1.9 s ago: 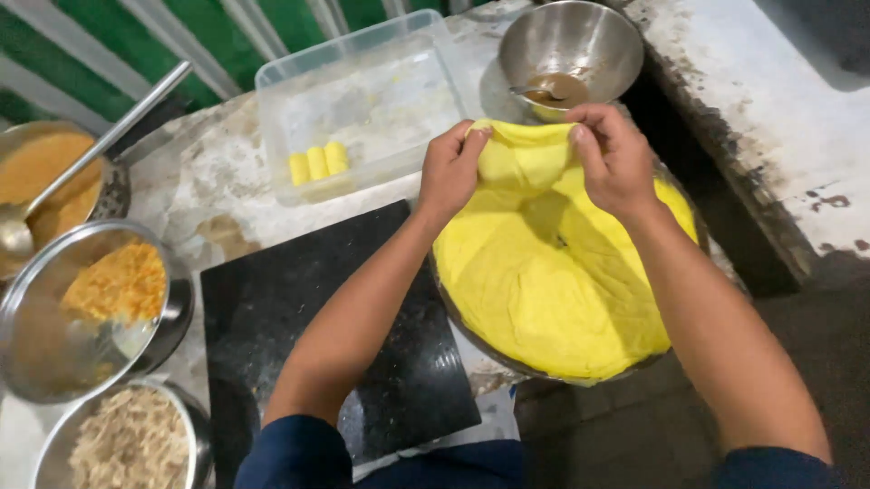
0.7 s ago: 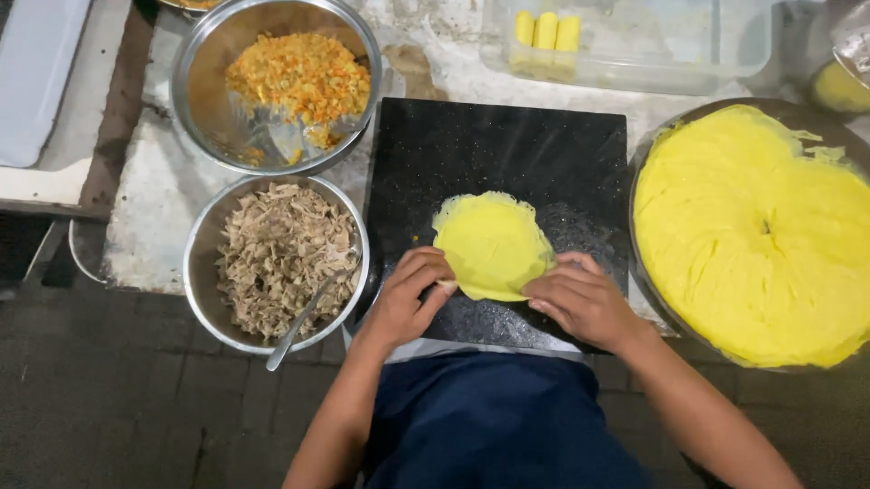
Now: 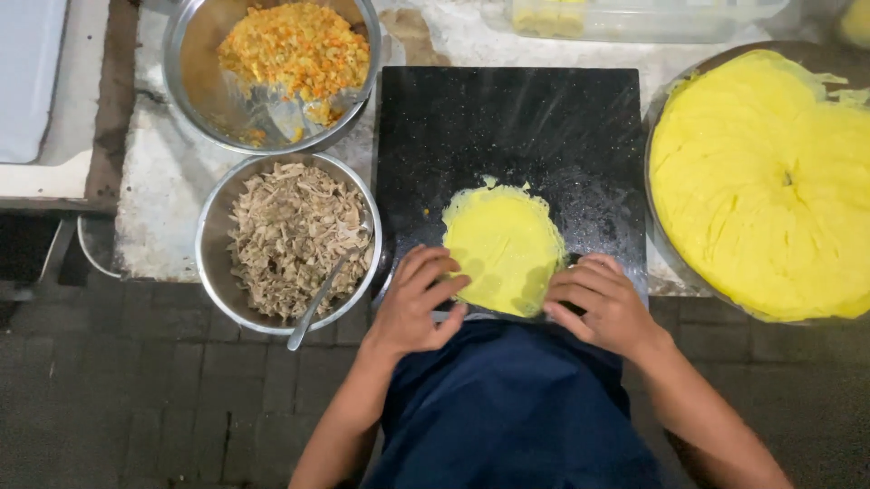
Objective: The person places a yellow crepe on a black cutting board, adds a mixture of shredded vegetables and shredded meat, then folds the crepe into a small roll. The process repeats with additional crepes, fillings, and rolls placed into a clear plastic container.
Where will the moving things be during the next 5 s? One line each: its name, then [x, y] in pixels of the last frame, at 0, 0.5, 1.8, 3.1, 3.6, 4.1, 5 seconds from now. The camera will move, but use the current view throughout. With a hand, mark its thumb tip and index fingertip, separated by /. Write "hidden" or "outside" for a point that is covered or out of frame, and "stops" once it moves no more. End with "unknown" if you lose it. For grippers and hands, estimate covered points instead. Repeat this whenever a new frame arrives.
metal spoon for vegetable filling: hidden hidden [302, 120] [333, 98] [348, 63] [524, 269] [552, 268]
portion of orange vegetable filling: hidden hidden hidden [320, 123] [320, 73] [499, 264] [496, 287]
left hand: [466, 304]/[468, 285] [494, 298]/[485, 292] [424, 292]/[418, 286] [404, 272]/[400, 276] [409, 274]/[408, 272] [474, 288]/[476, 278] [491, 303]/[485, 281]
right hand: [543, 306]/[545, 301] [517, 306]/[525, 302] [335, 112]/[336, 105] [342, 87]/[342, 96] [380, 52]/[373, 55] [552, 286]/[544, 277] [582, 285]/[571, 277]

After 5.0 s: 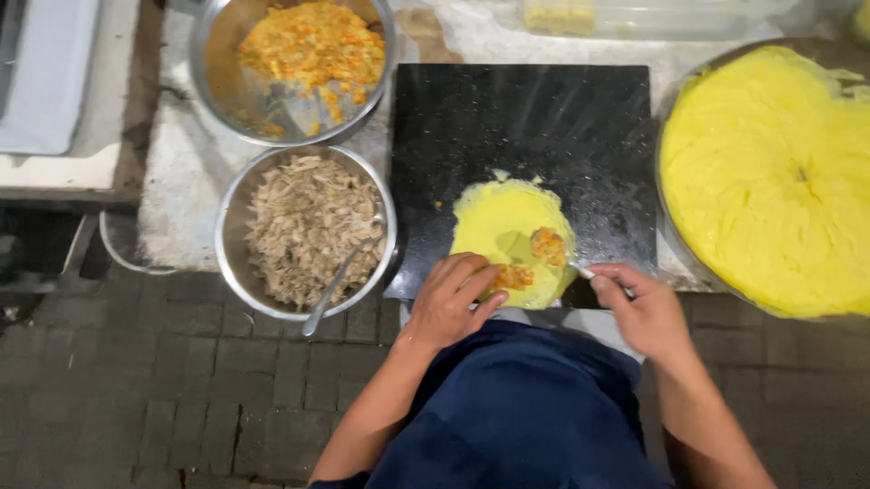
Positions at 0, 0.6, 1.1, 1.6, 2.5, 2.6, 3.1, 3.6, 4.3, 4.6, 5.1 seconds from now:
metal spoon for vegetable filling: [568, 261] [368, 88] stops
left hand: [507, 293]/[502, 272] [508, 297]/[504, 265] [501, 294]/[505, 262] [504, 305]/[508, 268] [489, 284]/[494, 274] [494, 290]/[499, 269] [508, 290]/[516, 278] [494, 283]/[502, 276] [503, 302]/[494, 304] [499, 300]/[493, 300] [490, 300]/[485, 299]
right hand: [599, 278]/[587, 270] [401, 101]/[389, 86] [527, 292]/[525, 275] [555, 276]/[557, 265] [513, 249]/[515, 218] [520, 293]/[512, 256] [529, 290]/[528, 273] [542, 286]/[539, 284] [544, 306]/[549, 295] [529, 307]/[534, 307] [539, 312]/[546, 303]

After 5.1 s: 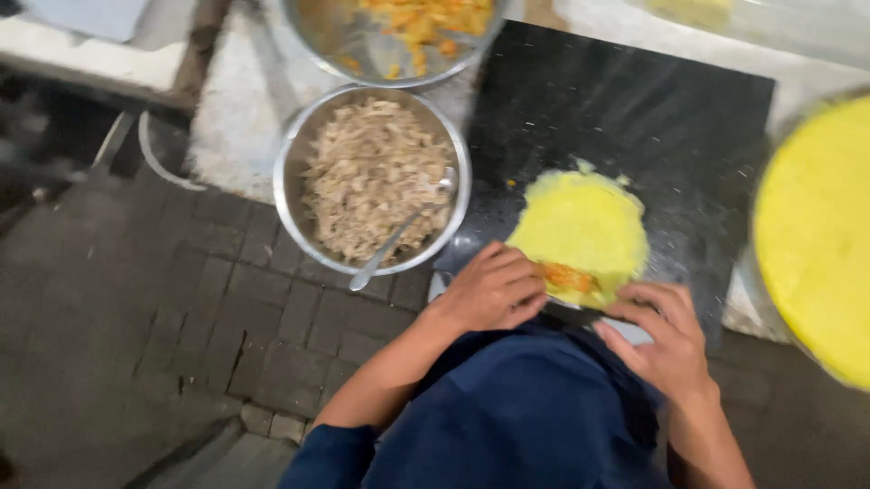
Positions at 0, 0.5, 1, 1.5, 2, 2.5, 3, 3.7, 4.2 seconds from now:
portion of orange vegetable filling: [567, 278] [573, 274] [574, 280] [590, 287] [573, 279] stops
left hand: [552, 296]/[545, 292] [552, 277]/[553, 256] [560, 285]/[560, 262] [596, 282]/[581, 278] [551, 278]/[552, 267] [541, 277]/[544, 252] [528, 274]/[525, 255] [539, 263]/[532, 247] [541, 258]/[539, 237]
right hand: [597, 319]/[609, 312] [608, 286]/[610, 258] [594, 287]/[594, 274] [598, 287]/[604, 279] [719, 150]/[698, 135] [440, 15]/[426, 12] [399, 153]/[386, 114] [396, 196]/[392, 186] [436, 147]/[434, 136]

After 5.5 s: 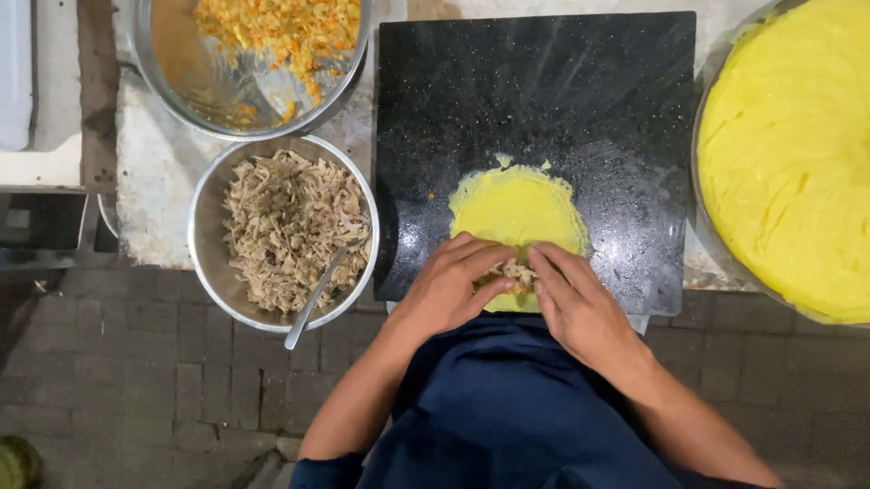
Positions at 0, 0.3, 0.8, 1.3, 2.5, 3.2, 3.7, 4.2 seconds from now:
left hand: [512, 281]/[518, 250] [511, 282]/[519, 270] [479, 273]/[493, 268] [480, 274]/[501, 278] [498, 297]/[494, 299] [476, 277]/[479, 272] [467, 286]/[470, 267] [457, 279]/[461, 263]
right hand: [538, 284]/[530, 254] [522, 280]/[515, 266] [533, 279]/[522, 272] [543, 282]/[523, 273] [548, 276]/[541, 263] [541, 274]/[546, 255] [559, 256]/[541, 234] [350, 197]/[361, 196]

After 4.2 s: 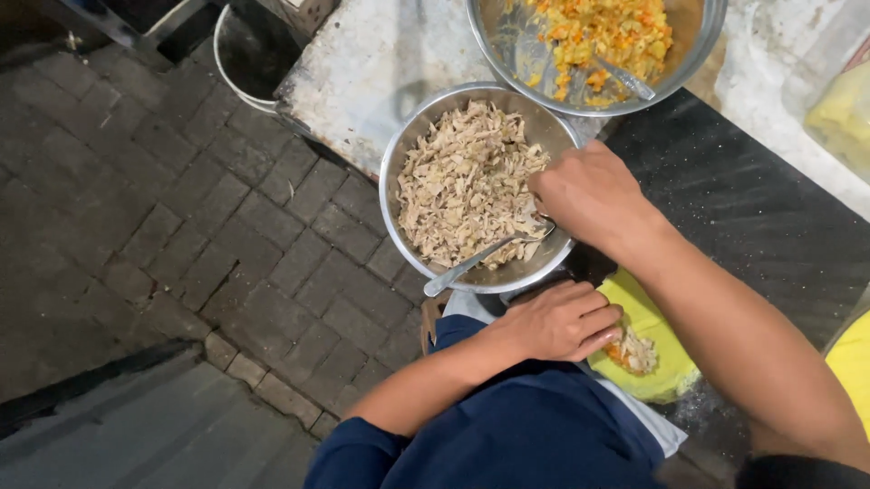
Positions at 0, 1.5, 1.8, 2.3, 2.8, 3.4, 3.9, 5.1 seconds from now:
thin yellow crepe: [644, 345] [644, 345] [644, 345] [644, 345] [644, 345] [644, 345] [661, 326] [668, 323]
pinch of shredded meat: [638, 350] [638, 350] [638, 350] [638, 350] [646, 357] [659, 355] [659, 355] hidden
small piece of shredded meat: hidden [716, 347] [724, 352] [685, 366] [669, 360] [666, 352] [666, 352] hidden
left hand: [617, 333]/[618, 320] [709, 348]/[718, 347] [717, 352]/[719, 351] [651, 347]/[654, 342] [652, 350]/[657, 354] [640, 382]/[635, 380] [645, 396]/[637, 381] [667, 344]/[665, 345]
right hand: [543, 196]/[553, 201] [686, 350]/[704, 328] [707, 352]/[718, 343] [694, 369]/[692, 362] [667, 378]/[667, 370] [686, 395]/[694, 389] [634, 392]/[636, 387] [659, 378]/[700, 364]

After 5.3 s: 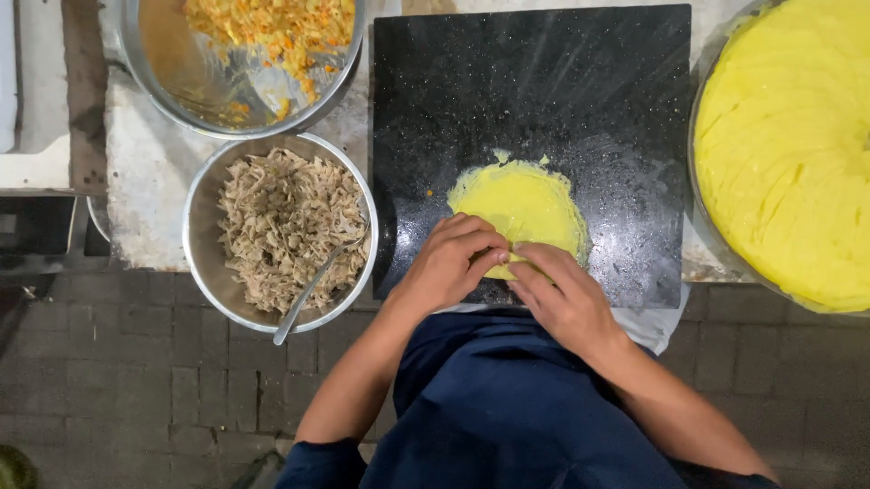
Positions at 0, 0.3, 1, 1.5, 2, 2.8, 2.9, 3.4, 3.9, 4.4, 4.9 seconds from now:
thin yellow crepe: [518, 221] [518, 215] [523, 209] [511, 197] [495, 200] [507, 198] [507, 200] [509, 205] [511, 201] [511, 196] [511, 190]
left hand: [505, 254]/[508, 250] [491, 237]/[498, 225] [515, 269]/[519, 244] [517, 266]/[522, 240] [462, 265]/[460, 254] [490, 280]/[504, 265] [498, 281]/[504, 264] [495, 234]/[501, 217] [505, 251]/[504, 223] [508, 233]/[506, 206] [492, 183]/[496, 172]
right hand: [507, 278]/[508, 267] [513, 266]/[513, 244] [557, 282]/[568, 261] [530, 265]/[519, 255] [508, 268]/[499, 254] [507, 269]/[493, 234] [505, 269]/[494, 231] [514, 216]/[523, 195] [516, 249]/[524, 222] [526, 218]/[528, 203] [534, 185]/[533, 179]

